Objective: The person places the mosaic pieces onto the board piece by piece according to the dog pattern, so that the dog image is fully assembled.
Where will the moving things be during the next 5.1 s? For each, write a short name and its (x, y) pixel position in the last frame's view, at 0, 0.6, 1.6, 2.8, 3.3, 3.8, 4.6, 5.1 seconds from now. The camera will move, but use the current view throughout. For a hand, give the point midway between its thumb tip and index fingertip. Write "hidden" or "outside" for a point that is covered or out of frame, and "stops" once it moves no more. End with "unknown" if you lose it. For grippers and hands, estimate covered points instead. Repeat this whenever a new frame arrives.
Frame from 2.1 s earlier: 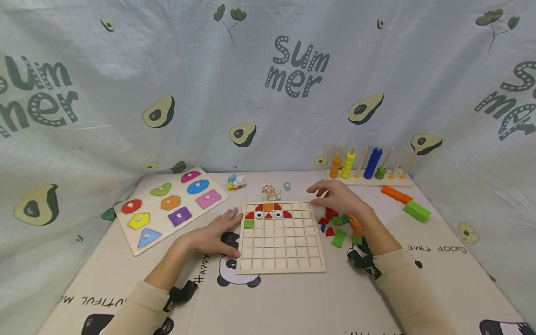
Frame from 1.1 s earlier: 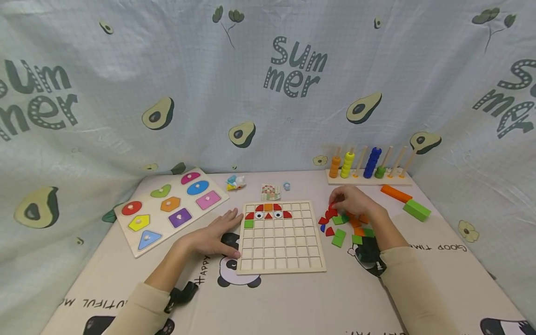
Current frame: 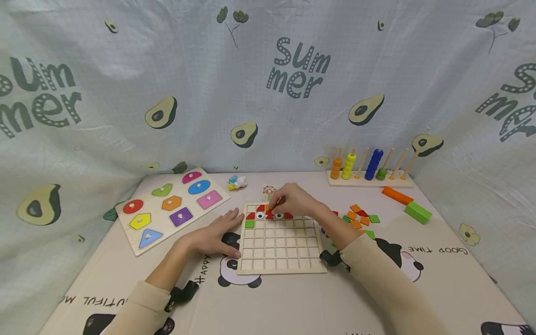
red quarter-circle mosaic piece: (269, 213) (259, 225) stops
red quarter-circle mosaic piece: (335, 213) (335, 213) hidden (332, 213) (328, 201) (292, 205) (278, 226) (278, 225)
right hand: (268, 212) (256, 223) (273, 206) (330, 214) (324, 201) (290, 205) (274, 230) (273, 229)

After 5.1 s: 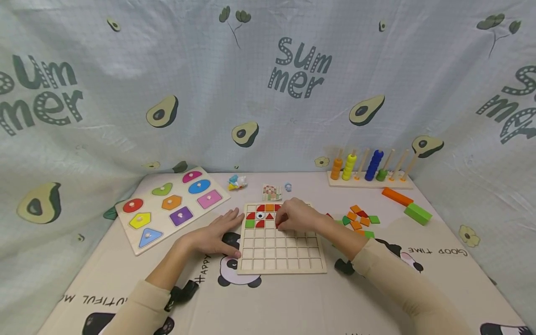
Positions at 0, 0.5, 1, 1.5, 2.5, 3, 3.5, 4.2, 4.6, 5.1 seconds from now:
green square mosaic piece: (374, 220) (374, 220) (374, 220) (374, 220) (363, 206) (318, 200) (291, 221) stops
right hand: (273, 229) (274, 226) (314, 203) (363, 215) (358, 204) (314, 198) (285, 217) (283, 223) (292, 211) (323, 211)

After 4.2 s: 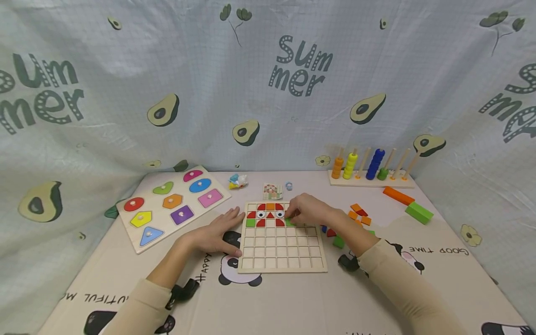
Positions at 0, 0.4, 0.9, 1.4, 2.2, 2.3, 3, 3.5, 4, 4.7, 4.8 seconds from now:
red quarter-circle mosaic piece: (329, 216) (329, 216) (329, 216) (330, 215) (304, 202) (298, 203) (260, 217) (250, 229) stops
right hand: (284, 222) (293, 210) (324, 210) (326, 216) (301, 202) (294, 203) (256, 217) (247, 228) (246, 232) (250, 230) (258, 224)

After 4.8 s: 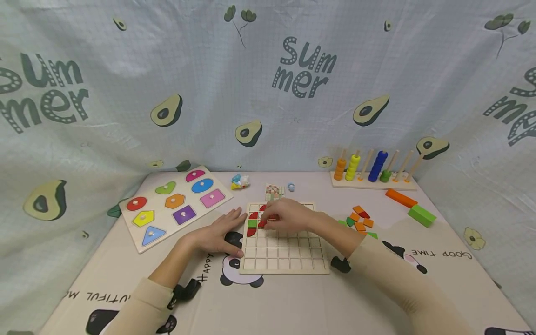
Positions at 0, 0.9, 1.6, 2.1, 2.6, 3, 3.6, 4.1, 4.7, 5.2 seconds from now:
red quarter-circle mosaic piece: (326, 223) (325, 223) (320, 215) (276, 226) (262, 234) stops
right hand: (260, 225) (323, 222) (316, 217) (272, 229) (259, 235) (259, 234) (259, 233) (306, 206) (352, 206) (354, 208)

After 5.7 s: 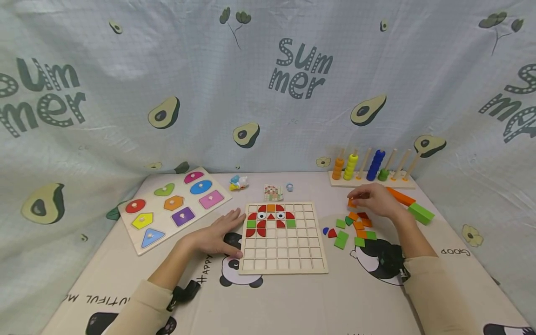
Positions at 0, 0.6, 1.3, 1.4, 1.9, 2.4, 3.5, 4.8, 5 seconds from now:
orange square mosaic piece: (353, 202) (298, 206) (271, 232) stops
red quarter-circle mosaic piece: (363, 215) (363, 215) (363, 215) (363, 215) (363, 215) hidden (363, 214) (282, 232) (280, 232)
right hand: (346, 200) (296, 206) (269, 233) (269, 234) (269, 232) (311, 206) (360, 214) (277, 229) (275, 231)

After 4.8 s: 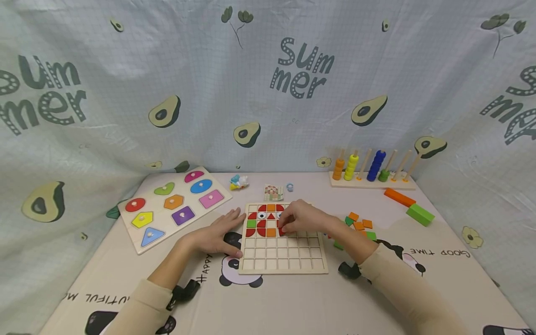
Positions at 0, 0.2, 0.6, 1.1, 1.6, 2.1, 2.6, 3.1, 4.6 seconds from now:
red quarter-circle mosaic piece: (332, 234) (332, 234) (332, 234) (332, 234) (332, 234) (331, 233) (325, 213) (292, 226) (291, 232)
right hand: (278, 229) (276, 231) (275, 233) (287, 219) (328, 229) (327, 234) (320, 214) (288, 226) (288, 234)

